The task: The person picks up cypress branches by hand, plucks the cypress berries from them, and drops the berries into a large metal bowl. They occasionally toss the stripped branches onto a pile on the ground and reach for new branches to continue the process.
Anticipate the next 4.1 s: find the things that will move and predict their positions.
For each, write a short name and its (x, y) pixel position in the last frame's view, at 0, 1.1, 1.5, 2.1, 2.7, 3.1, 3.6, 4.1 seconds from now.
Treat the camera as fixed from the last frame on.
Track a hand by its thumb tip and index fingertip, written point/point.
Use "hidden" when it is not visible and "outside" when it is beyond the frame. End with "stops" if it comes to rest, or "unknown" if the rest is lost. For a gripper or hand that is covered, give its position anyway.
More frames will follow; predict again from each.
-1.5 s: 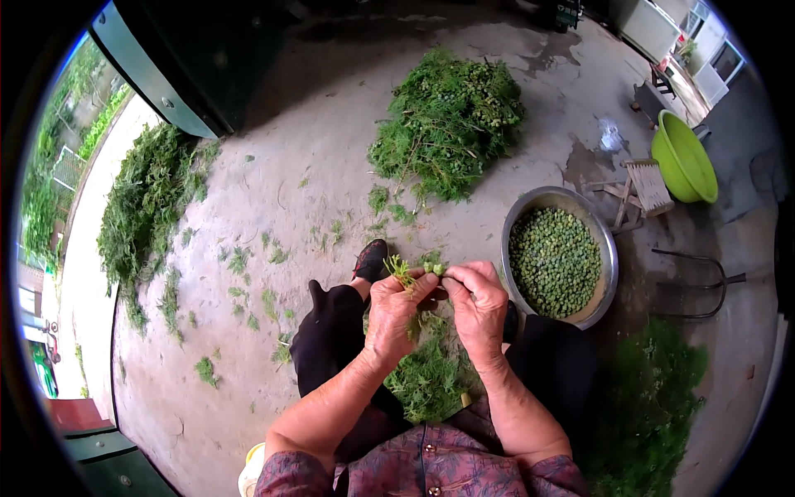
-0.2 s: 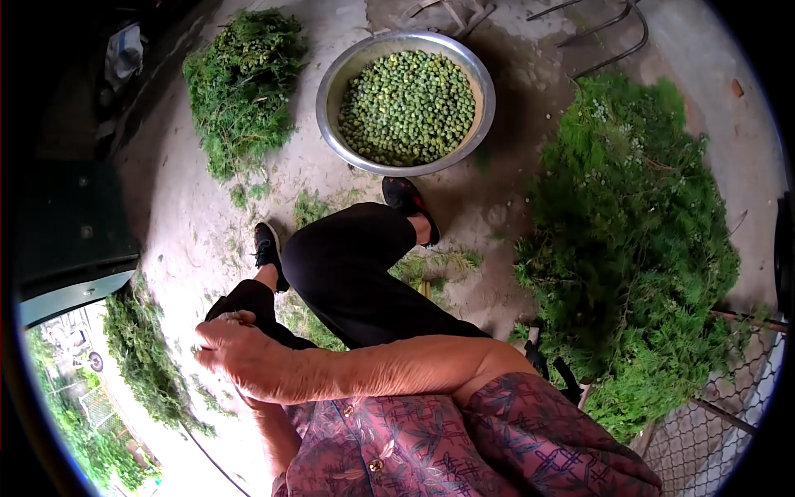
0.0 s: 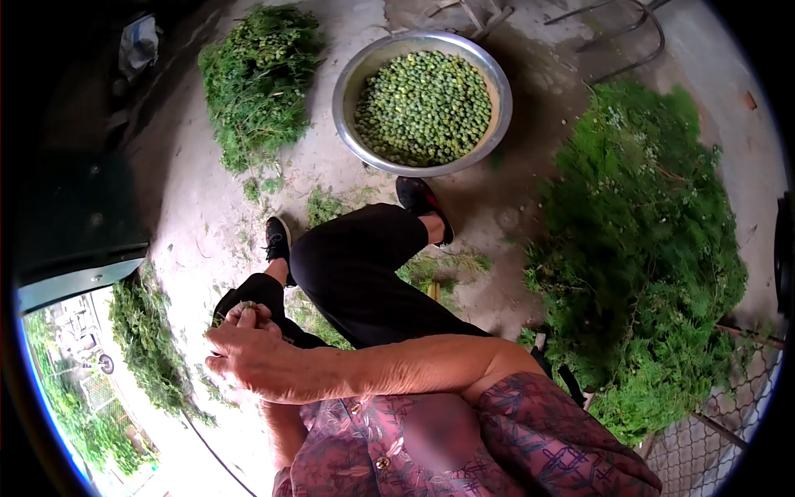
small cypress sprig: hidden (247, 331) (257, 294) (244, 330) (253, 318) (256, 315) (256, 317) (244, 376)
left hand: (239, 317)/(246, 313) (247, 309)/(258, 293) (272, 313)/(276, 293) (254, 334)/(264, 333) (263, 329)/(275, 335) (272, 328)/(279, 336) (272, 330)/(272, 327) (244, 377)/(243, 374)
right hand: (252, 319)/(251, 306) (258, 335)/(236, 320) (292, 300)/(280, 294) (260, 256)/(230, 233) (330, 121)/(299, 102) (315, 127)/(298, 93) (334, 110)/(314, 87) (339, 156)/(334, 148)

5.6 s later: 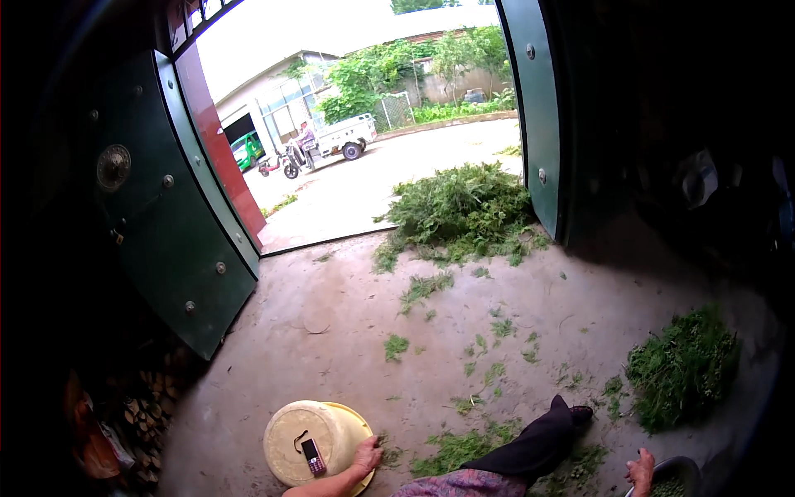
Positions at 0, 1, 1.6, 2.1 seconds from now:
small cypress sprig: (385, 449) (527, 422) hidden hidden
left hand: (387, 449)/(385, 444) (514, 430)/(519, 423) (423, 256)/(418, 254) (604, 427)/(607, 427)
right hand: (633, 471)/(644, 456) (620, 476)/(631, 461) (596, 491)/(604, 479) (676, 427)/(684, 413)

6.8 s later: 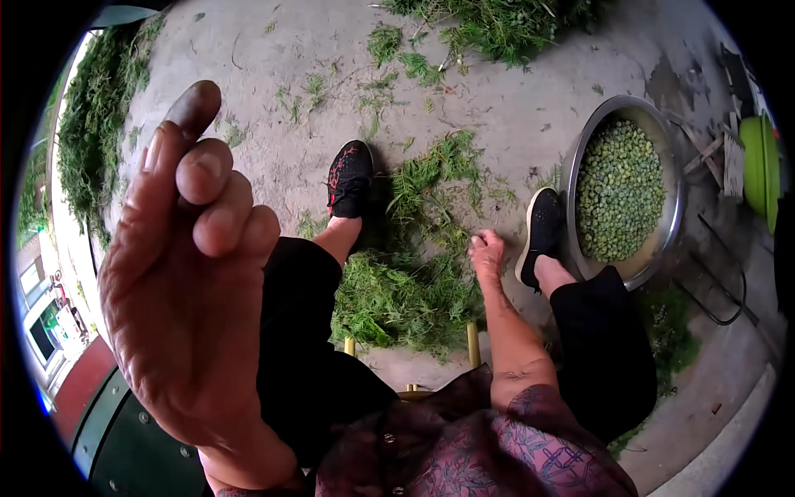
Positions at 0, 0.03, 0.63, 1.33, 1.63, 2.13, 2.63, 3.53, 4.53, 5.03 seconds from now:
handful of green cypress berries: hidden hidden hidden (497, 204) hidden hidden hidden (612, 197) hidden hidden
left hand: (184, 145)/(236, 89) (176, 150)/(229, 92) (243, 156)/(291, 104) (350, 314)/(340, 313) (377, 350)/(383, 334) (366, 338)/(367, 293) (376, 326)/(382, 282) (390, 314)/(417, 247) (420, 340)/(432, 282) (339, 311)/(355, 238)
right hand: (481, 236)/(482, 233) (469, 239)/(471, 236) (464, 222)/(468, 203) (490, 200)/(488, 197) (457, 227)/(458, 221) (457, 228)/(458, 225) (441, 234)/(441, 222) (608, 206)/(603, 191) (526, 179)/(535, 173) (506, 140)/(527, 119)

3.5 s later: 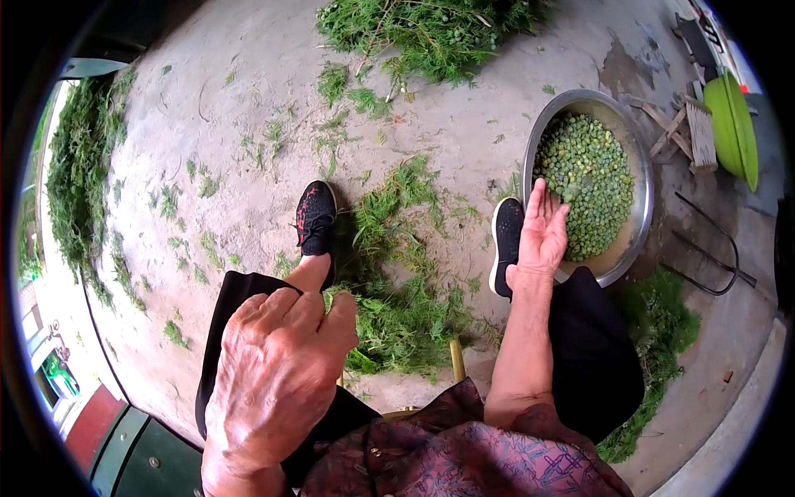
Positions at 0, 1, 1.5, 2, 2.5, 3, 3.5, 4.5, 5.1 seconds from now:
heap of loose cypress clippings: (400, 323) (400, 323) (400, 323) (376, 316) (350, 318) (362, 293) (206, 284) stops
left hand: (337, 343)/(349, 280) (366, 365)/(368, 310) (290, 345)/(289, 279) (287, 345)/(287, 276) (283, 353)/(299, 278) (304, 355)/(306, 282) (272, 351)/(261, 290) (271, 342)/(265, 293) (340, 372)/(345, 359)
right hand: (565, 203)/(559, 188) (485, 191)/(493, 183) (453, 156)/(471, 131) (371, 353)/(366, 328) (356, 319)/(388, 302) (374, 321)/(404, 324) (420, 258)/(439, 245) (325, 330)/(330, 312) (457, 288)/(453, 277)

